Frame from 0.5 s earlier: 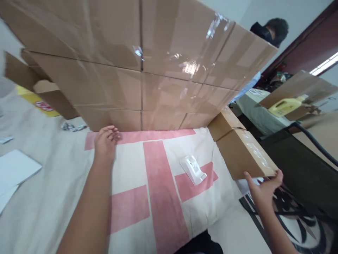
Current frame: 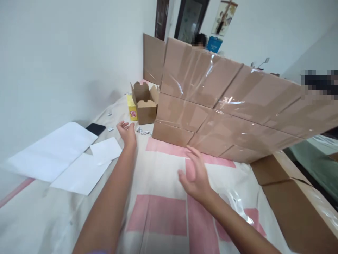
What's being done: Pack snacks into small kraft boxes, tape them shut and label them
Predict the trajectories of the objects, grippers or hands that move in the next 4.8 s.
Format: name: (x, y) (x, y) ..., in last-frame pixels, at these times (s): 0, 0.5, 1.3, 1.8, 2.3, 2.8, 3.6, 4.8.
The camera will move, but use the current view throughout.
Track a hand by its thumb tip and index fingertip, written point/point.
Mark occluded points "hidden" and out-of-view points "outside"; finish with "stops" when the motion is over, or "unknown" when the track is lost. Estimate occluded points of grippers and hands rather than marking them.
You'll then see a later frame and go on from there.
open kraft box: (145, 104) (146, 100) (128, 123) (204, 176) (184, 172) (184, 172) (181, 168) (195, 174)
yellow snack box: (132, 108) (132, 102) (116, 164) (201, 210) (188, 211) (188, 211) hidden (194, 175)
large white paper sheet with drawings: (53, 151) (53, 151) (53, 151) (53, 151) (64, 148) (97, 170) (97, 176) (97, 176)
left hand: (132, 124)/(123, 121) (136, 113)/(128, 107) (139, 211)/(123, 194) outside/(192, 239) (53, 159)/(40, 165) (84, 200)/(93, 186) (161, 169)/(161, 150) (162, 179)/(162, 158)
right hand: (182, 170)/(185, 152) (129, 107)/(135, 106) (168, 152)/(175, 168) (238, 213)/(230, 201) (213, 216)/(213, 213) (217, 239)/(220, 239) unknown

